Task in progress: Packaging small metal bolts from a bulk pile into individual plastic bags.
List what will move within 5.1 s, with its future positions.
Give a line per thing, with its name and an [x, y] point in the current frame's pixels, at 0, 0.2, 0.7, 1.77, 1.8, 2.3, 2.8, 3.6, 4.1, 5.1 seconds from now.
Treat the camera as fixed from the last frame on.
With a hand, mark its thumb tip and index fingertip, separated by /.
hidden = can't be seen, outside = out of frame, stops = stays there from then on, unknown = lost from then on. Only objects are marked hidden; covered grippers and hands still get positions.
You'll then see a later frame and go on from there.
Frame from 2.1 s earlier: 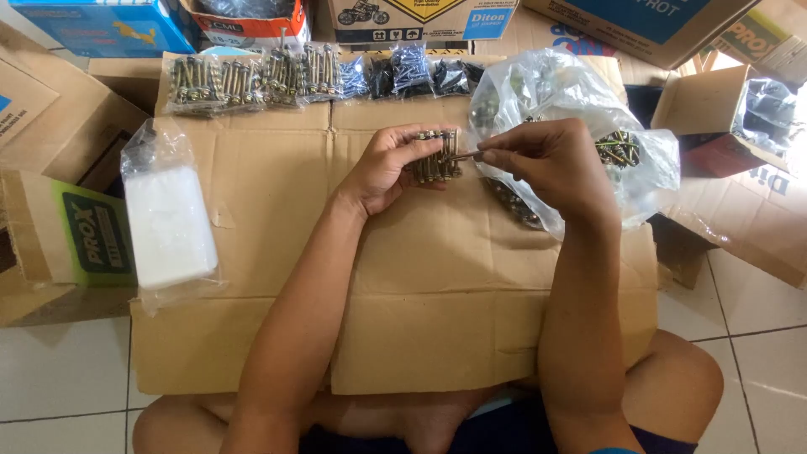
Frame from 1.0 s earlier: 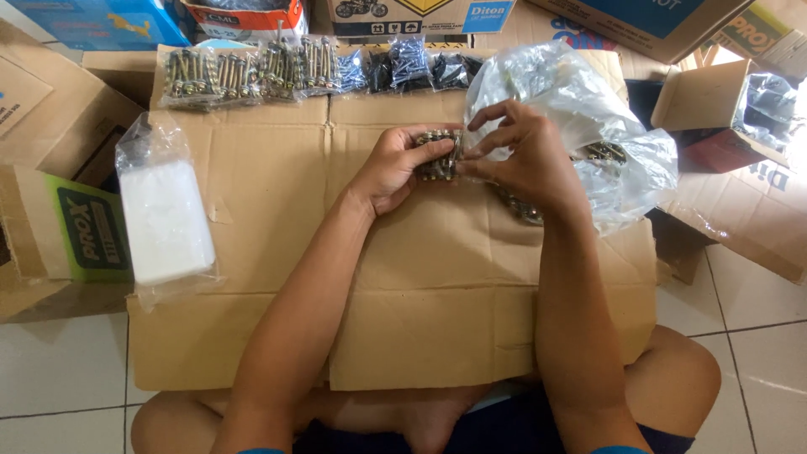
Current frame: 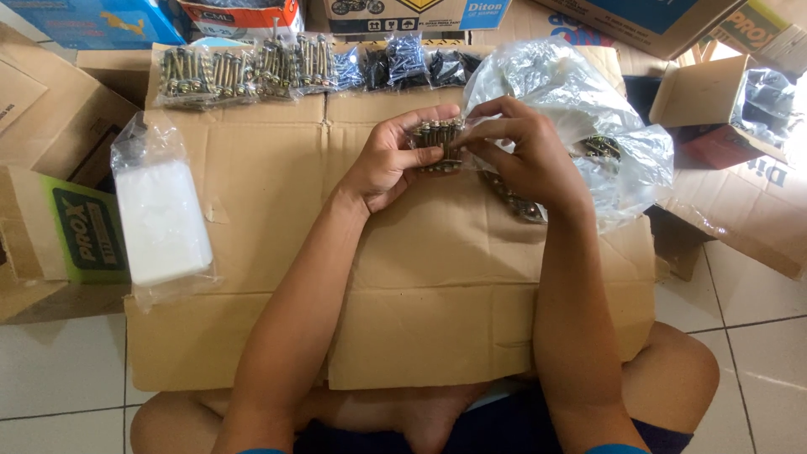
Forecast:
small clear bag of brass bolts: [438, 144] [428, 136] [406, 115] [409, 129] [410, 129] [410, 129] [420, 133] [429, 139] stops
brass bolt: hidden hidden hidden [516, 115] [511, 117] [474, 118] [473, 139] [463, 144] [455, 147] [458, 141]
left hand: [446, 148]/[451, 106] [435, 136]/[443, 99] [397, 128]/[412, 79] [427, 117]/[422, 89] [427, 117]/[422, 89] [427, 117]/[422, 90] [419, 108]/[434, 93] [427, 120]/[443, 99] [418, 115]/[442, 103] [430, 127]/[440, 100]
right hand: [468, 143]/[461, 140] [531, 124]/[517, 131] [543, 130]/[525, 122] [517, 119]/[517, 114] [512, 122]/[511, 115] [491, 126]/[481, 110] [474, 132]/[484, 117] [475, 150]/[479, 137] [471, 147]/[479, 126] [474, 156]/[476, 142]

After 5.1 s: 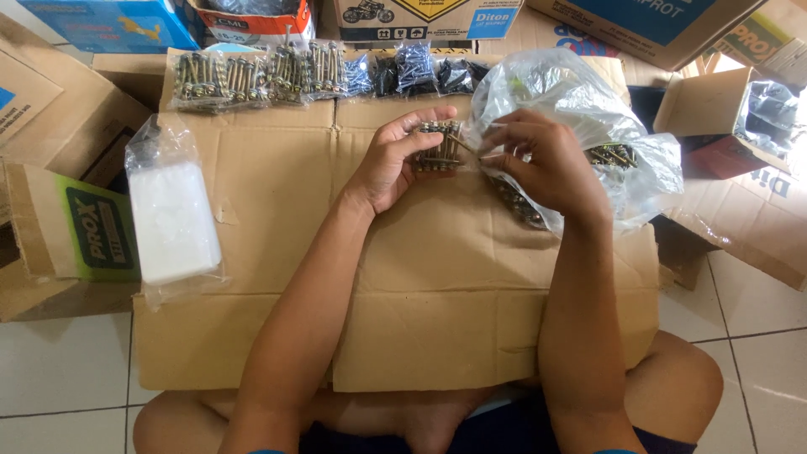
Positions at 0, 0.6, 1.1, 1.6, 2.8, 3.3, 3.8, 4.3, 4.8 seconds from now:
small clear bag of brass bolts: [438, 146] [439, 147] [444, 146] [442, 143] [429, 135] [407, 114] [411, 116] [415, 121] [431, 133]
brass bolt: hidden hidden hidden hidden hidden hidden hidden [558, 95] [496, 124]
left hand: [438, 132]/[448, 106] [436, 133]/[452, 107] [439, 137]/[456, 104] [441, 144]/[448, 102] [422, 134]/[437, 94] [398, 111]/[406, 80] [397, 107]/[412, 83] [404, 111]/[417, 84] [421, 119]/[440, 97]
right hand: [480, 161]/[483, 148] [464, 153]/[464, 140] [467, 152]/[471, 145] [484, 146]/[478, 145] [520, 110]/[523, 99] [593, 140]/[574, 160] [555, 166]/[556, 169] [560, 99]/[560, 87] [499, 128]/[490, 113]

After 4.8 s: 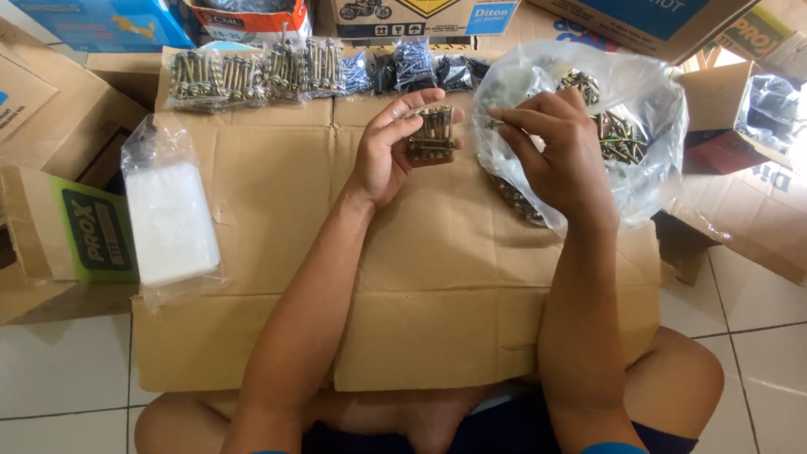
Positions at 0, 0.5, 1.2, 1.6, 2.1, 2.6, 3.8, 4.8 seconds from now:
small clear bag of brass bolts: [431, 132] [438, 138] [438, 140] [438, 139] [440, 142] [442, 145] [387, 101] [430, 129]
brass bolt: [497, 122] [470, 134] [459, 137] [459, 137] hidden hidden hidden hidden
left hand: [422, 118]/[441, 96] [421, 115]/[447, 94] [424, 115]/[449, 94] [426, 120]/[446, 93] [429, 124]/[451, 96] [429, 132]/[444, 93] [367, 91]/[380, 64] [414, 109]/[436, 92]
right hand: [500, 127]/[491, 112] [492, 133]/[484, 127] [483, 140]/[482, 127] [481, 139]/[485, 130] [458, 146]/[459, 138] [473, 138]/[462, 146] [565, 152]/[546, 140] [545, 108]/[560, 89]

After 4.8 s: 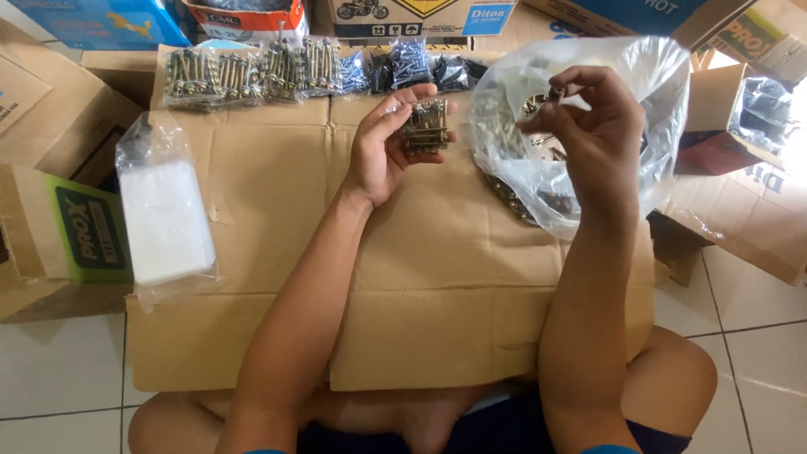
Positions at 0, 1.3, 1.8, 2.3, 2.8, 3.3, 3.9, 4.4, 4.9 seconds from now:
small clear bag of brass bolts: [426, 127] [435, 137] [436, 137] [438, 141] [436, 142] [432, 134] [341, 86] [315, 82] [355, 92]
brass bolt: [526, 122] [450, 143] hidden hidden hidden hidden hidden hidden hidden
left hand: [410, 108]/[433, 90] [419, 126]/[442, 90] [414, 123]/[444, 90] [423, 132]/[446, 94] [428, 131]/[449, 94] [419, 125]/[446, 100] [322, 81]/[332, 49] [286, 78]/[302, 43] [331, 75]/[353, 51]
right hand: [541, 107]/[555, 88] [467, 148]/[477, 133] [466, 135]/[476, 126] [470, 135]/[463, 125] [491, 119]/[467, 128] [473, 125]/[477, 124] [592, 151]/[552, 147] [537, 136]/[544, 124] [559, 126]/[553, 126]

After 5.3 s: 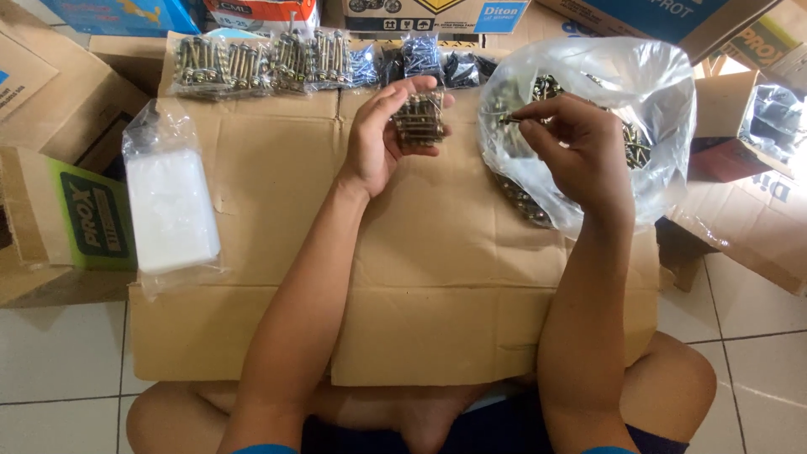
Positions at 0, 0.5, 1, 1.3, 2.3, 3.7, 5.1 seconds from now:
small clear bag of brass bolts: [421, 119] [439, 132] [440, 132] [440, 132] [432, 123] [448, 135] [443, 123]
brass bolt: [512, 119] [481, 126] [472, 114] [467, 121] [453, 119] [466, 121] [476, 107]
left hand: [404, 91]/[434, 83] [424, 108]/[452, 92] [446, 138]/[454, 91] [451, 142]/[455, 87] [465, 141]/[445, 90] [431, 118]/[435, 82] [415, 114]/[446, 93]
right hand: [521, 124]/[516, 117] [503, 128]/[497, 113] [490, 117]/[494, 112] [480, 126]/[488, 118] [509, 92]/[474, 99] [486, 123]/[471, 118] [505, 125]/[484, 99]

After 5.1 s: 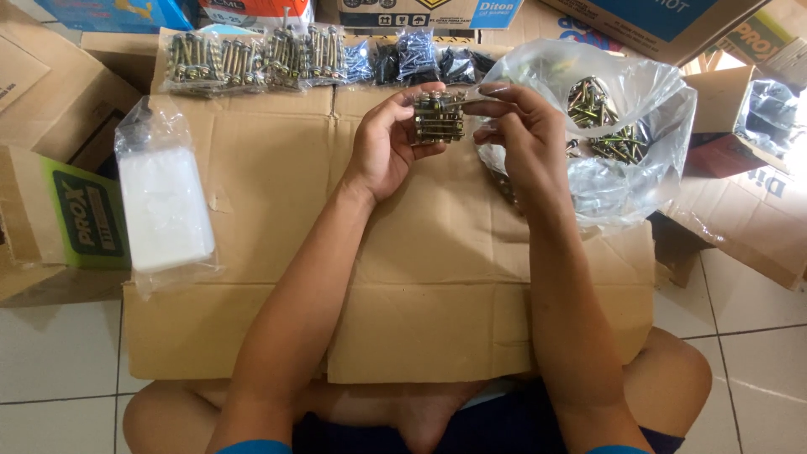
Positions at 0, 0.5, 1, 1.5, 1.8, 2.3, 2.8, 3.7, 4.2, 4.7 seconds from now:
small clear bag of brass bolts: [438, 119] [438, 122] [441, 121] [441, 124] [444, 130] [443, 131] [440, 128] [314, 63] [284, 58] [370, 77]
left hand: [409, 110]/[440, 88] [421, 114]/[435, 89] [424, 116]/[442, 90] [457, 137]/[444, 87] [460, 140]/[455, 106] [454, 129]/[460, 96] [456, 130]/[452, 87] [303, 61]/[304, 23] [244, 54]/[274, 26] [390, 90]/[378, 49]
right hand: [500, 120]/[478, 94] [480, 116]/[475, 99] [477, 117]/[476, 102] [463, 119]/[476, 108] [465, 125]/[471, 114] [501, 119]/[464, 109] [465, 127]/[471, 122] [597, 142]/[560, 130] [544, 135]/[550, 128] [551, 93]/[558, 83]

